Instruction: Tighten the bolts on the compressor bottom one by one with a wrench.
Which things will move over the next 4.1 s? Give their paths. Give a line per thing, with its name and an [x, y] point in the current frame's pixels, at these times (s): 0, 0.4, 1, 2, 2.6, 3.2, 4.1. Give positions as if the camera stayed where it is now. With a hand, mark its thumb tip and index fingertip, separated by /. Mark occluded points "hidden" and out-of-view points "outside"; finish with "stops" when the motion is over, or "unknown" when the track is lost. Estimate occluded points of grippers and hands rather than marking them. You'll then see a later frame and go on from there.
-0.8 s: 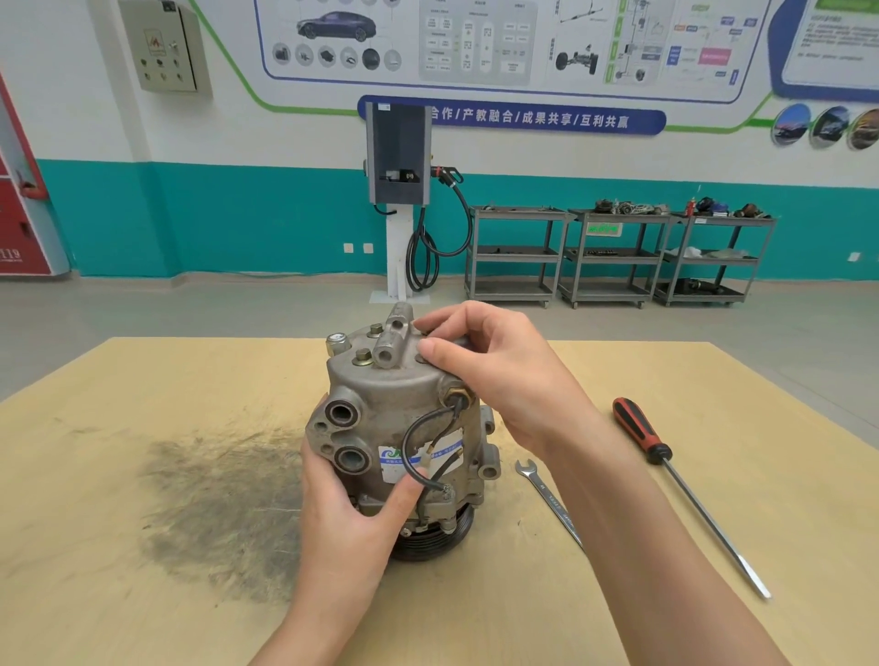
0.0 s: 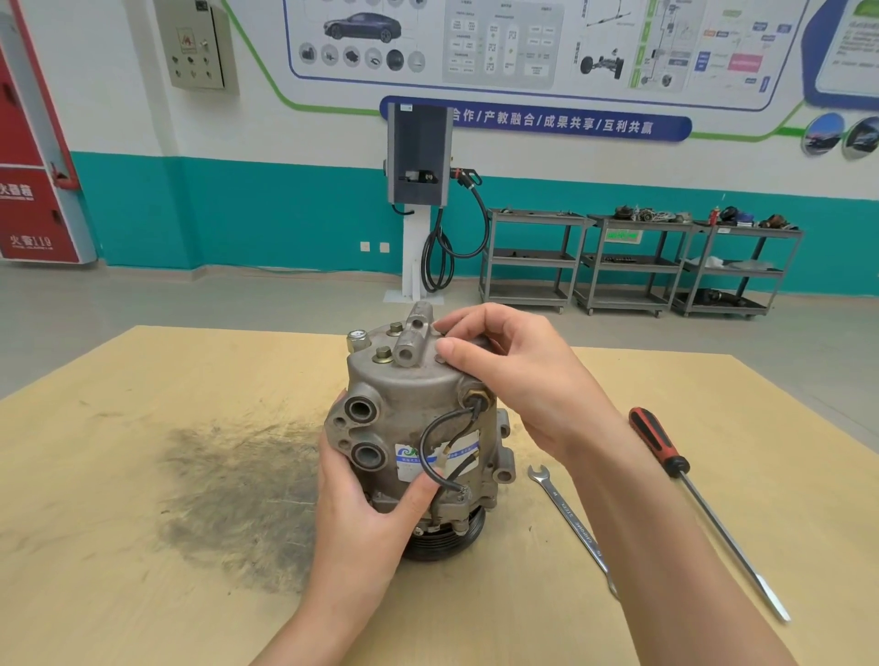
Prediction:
silver open-end wrench: [574, 525] [574, 525] [574, 525] [575, 516] [491, 298] [473, 315] [489, 329]
left hand: [446, 473]/[373, 400] [444, 472]/[372, 403] [444, 472]/[373, 403] [451, 468]/[369, 398] [447, 476]/[365, 393] [447, 475]/[363, 395] [439, 467]/[348, 386]
right hand: [431, 346]/[439, 347] [429, 347]/[442, 351] [431, 347]/[463, 367] [560, 495]/[573, 498] [512, 284]/[509, 292] [492, 303]/[485, 309] [515, 306]/[495, 325]

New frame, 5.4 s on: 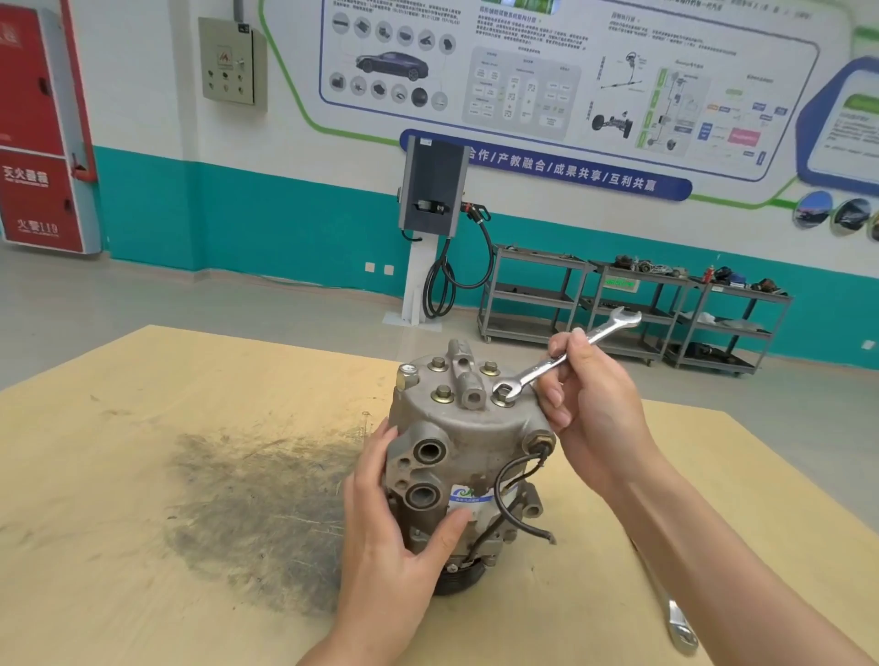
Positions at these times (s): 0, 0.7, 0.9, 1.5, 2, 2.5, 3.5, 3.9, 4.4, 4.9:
silver open-end wrench: [564, 354] [543, 357] [536, 358] [524, 350] [536, 356] [558, 367] [596, 411] [600, 412] [634, 417] [572, 549]
left hand: [477, 526]/[395, 429] [484, 532]/[404, 429] [479, 531]/[396, 428] [482, 530]/[396, 419] stops
right hand: [572, 330]/[548, 353] [540, 333]/[536, 354] [530, 333]/[527, 353] [513, 328]/[510, 350] [527, 338]/[527, 355] [554, 347]/[550, 364] [595, 395]/[573, 400] [598, 397]/[573, 401] [625, 378]/[619, 436] [559, 520]/[568, 538]

